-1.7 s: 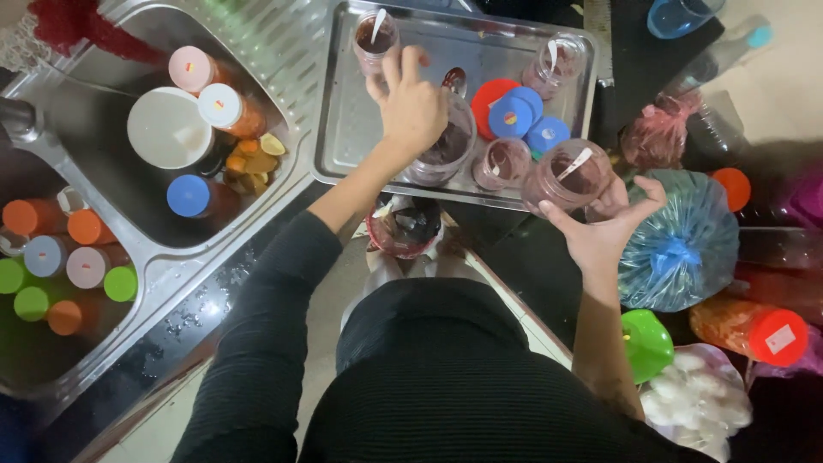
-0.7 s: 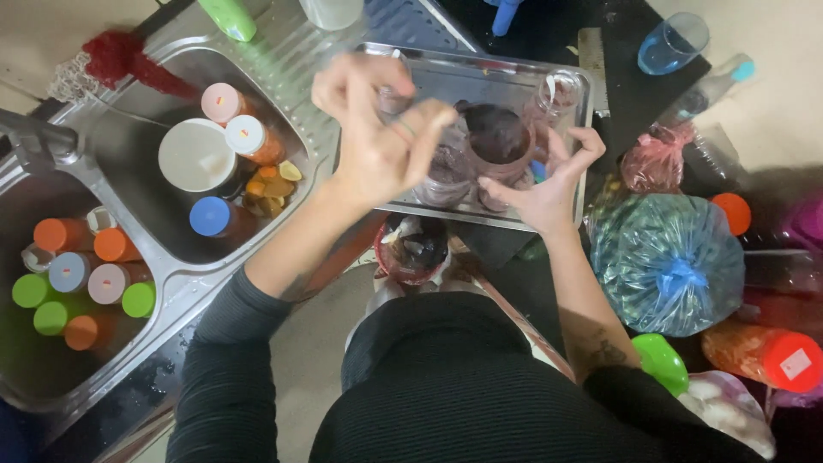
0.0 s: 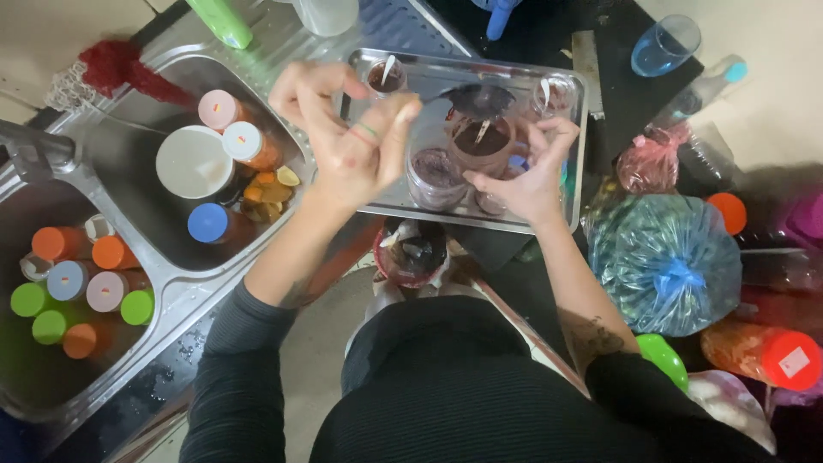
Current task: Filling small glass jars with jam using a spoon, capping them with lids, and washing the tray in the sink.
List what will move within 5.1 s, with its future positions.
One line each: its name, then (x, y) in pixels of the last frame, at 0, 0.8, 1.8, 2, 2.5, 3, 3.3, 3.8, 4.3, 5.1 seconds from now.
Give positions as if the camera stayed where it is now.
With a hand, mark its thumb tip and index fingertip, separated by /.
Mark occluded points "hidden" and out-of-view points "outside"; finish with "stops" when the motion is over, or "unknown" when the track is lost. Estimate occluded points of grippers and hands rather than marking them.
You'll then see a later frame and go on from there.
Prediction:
large metal spoon: (460, 100) (432, 119) (452, 149) (448, 152) (440, 157) (433, 162) (422, 144) (470, 90) (491, 95) hidden
small jam jar with white spoon: (482, 147) (499, 101) (433, 67) stops
taller clear jam jar with white spoon: (550, 99) (550, 99) (550, 99) (551, 97) (564, 85) (604, 136) (555, 141) (489, 117) (490, 121) (585, 175)
left hand: (407, 98)/(407, 98) (402, 140)/(398, 147) (442, 146)/(433, 139) (443, 146)/(423, 146) (437, 141)/(422, 165) (412, 133)/(409, 151) (369, 115)/(370, 139) (439, 58)/(410, 102) (446, 98)/(405, 113) (430, 153)/(441, 144)
right hand: (471, 170)/(537, 129) (488, 135)/(557, 78) (548, 103)/(603, 66) (535, 117)/(598, 73) (542, 106)/(604, 67) (575, 153)/(681, 138) (536, 171)/(596, 109) (474, 157)/(560, 93) (471, 154)/(560, 105) (564, 190)/(654, 162)

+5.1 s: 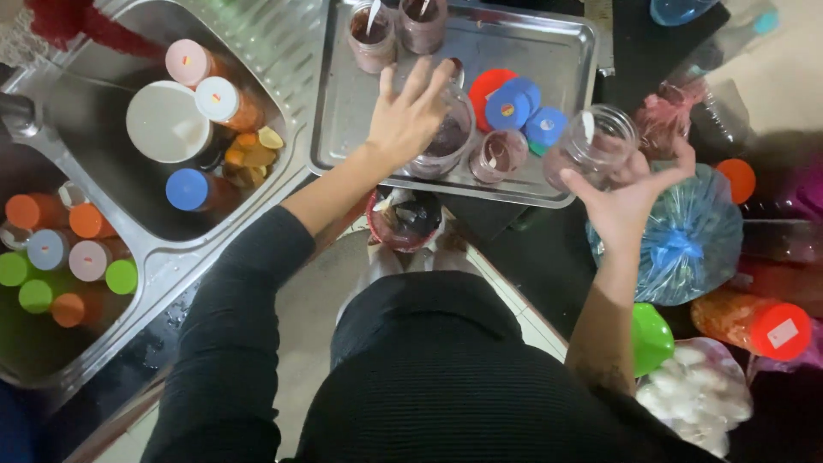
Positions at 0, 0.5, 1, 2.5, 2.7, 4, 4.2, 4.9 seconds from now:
large metal spoon: hidden hidden (428, 125) (498, 55) (486, 50) (431, 36) (428, 99) (427, 111)
taller clear jam jar with white spoon: (592, 149) (607, 156) (596, 147) (488, 76) (484, 73) (500, 103) (542, 117) (589, 155)
left hand: (423, 118)/(435, 108) (431, 103)/(423, 124) (406, 101)/(403, 120) (476, 76)/(450, 71) (467, 75)/(444, 64) (334, 1)/(346, 16) (402, 59)/(390, 68) (431, 111)/(439, 119)
right hand: (568, 165)/(671, 137) (582, 173)/(684, 149) (572, 167)/(674, 140) (453, 123)/(550, 66) (457, 110)/(545, 65) (471, 134)/(568, 92) (516, 140)/(609, 110) (565, 169)/(650, 160)

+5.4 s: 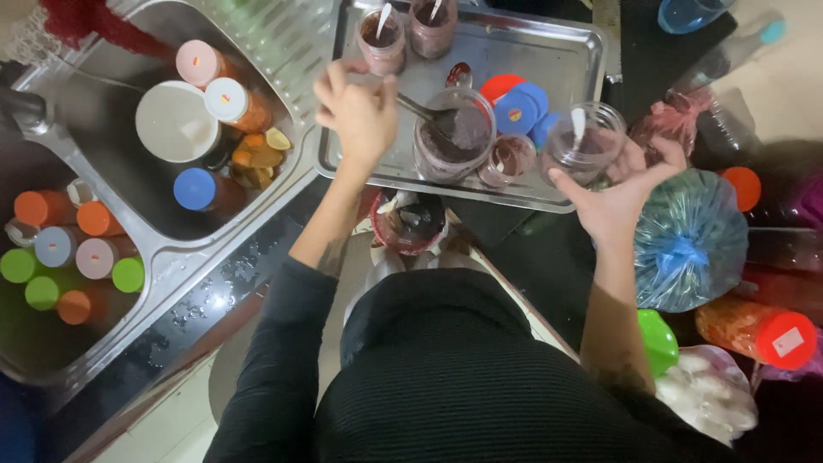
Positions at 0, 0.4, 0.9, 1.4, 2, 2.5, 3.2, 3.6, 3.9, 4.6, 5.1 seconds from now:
large metal spoon: (437, 120) (449, 58) (513, 88) (510, 88) (507, 92) (460, 51) (467, 124) (460, 123) (455, 123) (444, 122) (455, 52)
taller clear jam jar with white spoon: (583, 145) (513, 115) (509, 96) (517, 92) (518, 99) (557, 49) (572, 52) stops
short jam-smeared jar: (507, 162) (507, 162) (507, 162) (507, 162) (507, 162) (507, 162) (507, 162) (507, 162) (511, 163) (565, 150) (510, 112)
left hand: (393, 82)/(388, 113) (366, 1)/(338, 11) (491, 103)/(463, 109) (486, 120)/(468, 132) (460, 155)/(469, 158) (365, 29)/(374, 49) (466, 118)/(459, 121) (441, 120)/(439, 130) (446, 141)/(443, 137) (392, 102)/(398, 122) (357, 14)/(360, 71)
right hand: (550, 167)/(648, 140) (499, 149)/(586, 98) (483, 135)/(589, 95) (478, 132)/(586, 89) (486, 151)/(602, 92) (526, 79)/(615, 41) (562, 106)/(624, 88) (488, 189)/(560, 149) (492, 178)/(559, 142) (542, 177)/(636, 133) (498, 148)/(572, 74)

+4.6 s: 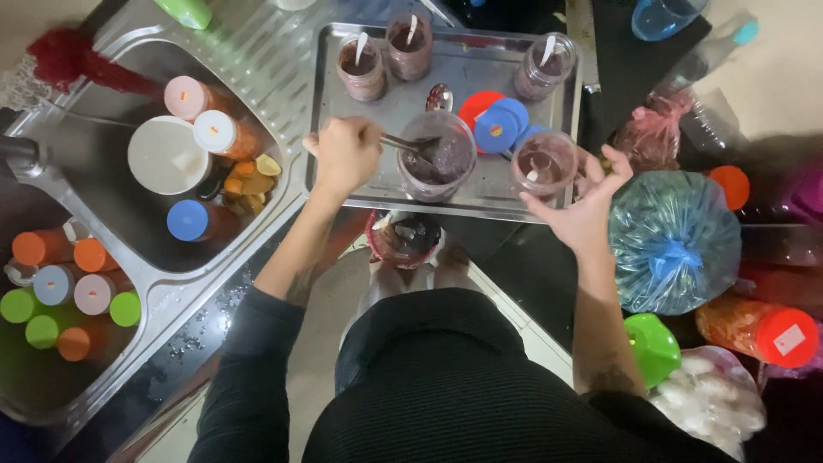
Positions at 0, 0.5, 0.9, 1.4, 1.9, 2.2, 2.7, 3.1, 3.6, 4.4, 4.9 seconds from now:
large metal spoon: (422, 147) (416, 90) (427, 96) (441, 124) (436, 129) (450, 135) (440, 116) (416, 139) (419, 149) (422, 161) (412, 122)
short jam-smeared jar: (544, 166) (485, 133) (468, 133) (472, 138) (469, 139) (474, 141) (480, 146) (540, 172) (569, 211) (574, 200) (515, 154)
left hand: (368, 132)/(377, 150) (315, 62)/(325, 113) (327, 96)/(341, 109) (357, 178)/(369, 167) (369, 180)/(376, 168) (390, 190)/(393, 177) (361, 150)/(369, 146) (370, 132)/(378, 143) (430, 151)/(424, 154) (392, 133)/(393, 149) (330, 91)/(345, 123)
right hand: (521, 196)/(608, 150) (472, 173)/(536, 101) (458, 172)/(533, 106) (460, 195)/(551, 105) (463, 192)/(553, 101) (471, 191)/(557, 106) (471, 191)/(559, 112) (521, 204)/(602, 156) (553, 235)/(625, 207) (558, 228)/(629, 203) (499, 195)/(580, 129)

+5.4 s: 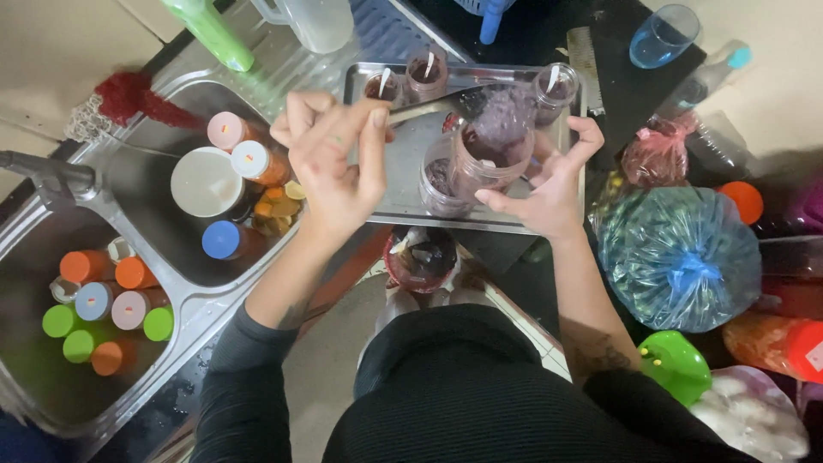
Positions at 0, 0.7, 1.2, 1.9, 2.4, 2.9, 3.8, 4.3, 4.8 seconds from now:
large metal spoon: (460, 103) (468, 151) (463, 148) (459, 153) (441, 160) (446, 149) (459, 122) (494, 155) (496, 161)
short jam-smeared jar: (491, 157) (502, 163) (493, 165) (496, 175) (556, 178) (587, 202) (514, 178) stops
left hand: (376, 110)/(396, 112) (386, 201)/(403, 190) (374, 213)/(396, 198) (385, 197)/(412, 194) (406, 150)/(410, 162) (449, 178)/(444, 172) (383, 101)/(385, 139) (421, 194)/(446, 191) (432, 199)/(444, 193)
right hand: (480, 193)/(571, 114) (494, 207)/(574, 146) (480, 206)/(569, 145) (474, 207)/(557, 174) (529, 197)/(610, 176) (564, 218)/(636, 210) (501, 206)/(568, 169) (504, 213)/(582, 164) (503, 211)/(583, 163)

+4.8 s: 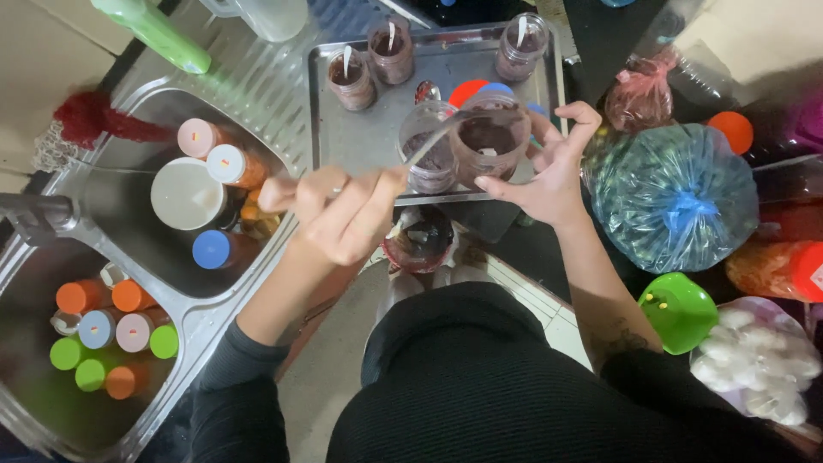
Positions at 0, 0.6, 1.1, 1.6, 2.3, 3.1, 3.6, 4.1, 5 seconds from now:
large metal spoon: (455, 120) (445, 111) (400, 95) (409, 126) (412, 116) (417, 102) (465, 123) (414, 102) (429, 142)
short jam-smeared jar: (489, 141) (492, 135) (520, 135) (519, 150) (544, 154) (506, 144) (500, 143) (521, 152) (488, 159)
left hand: (395, 171)/(406, 163) (372, 151)/(397, 145) (325, 113)/(345, 127) (364, 124)/(368, 136) (417, 148)/(418, 151) (343, 89)/(352, 128) (405, 166)/(426, 164) (356, 130)/(365, 127) (436, 197)/(362, 134)
right hand: (481, 175)/(556, 112) (486, 170)/(558, 113) (502, 162)/(572, 133) (504, 168)/(557, 148) (526, 174)/(582, 165) (492, 171)/(550, 143) (483, 175)/(554, 138) (499, 177)/(562, 151) (480, 100)/(486, 73)

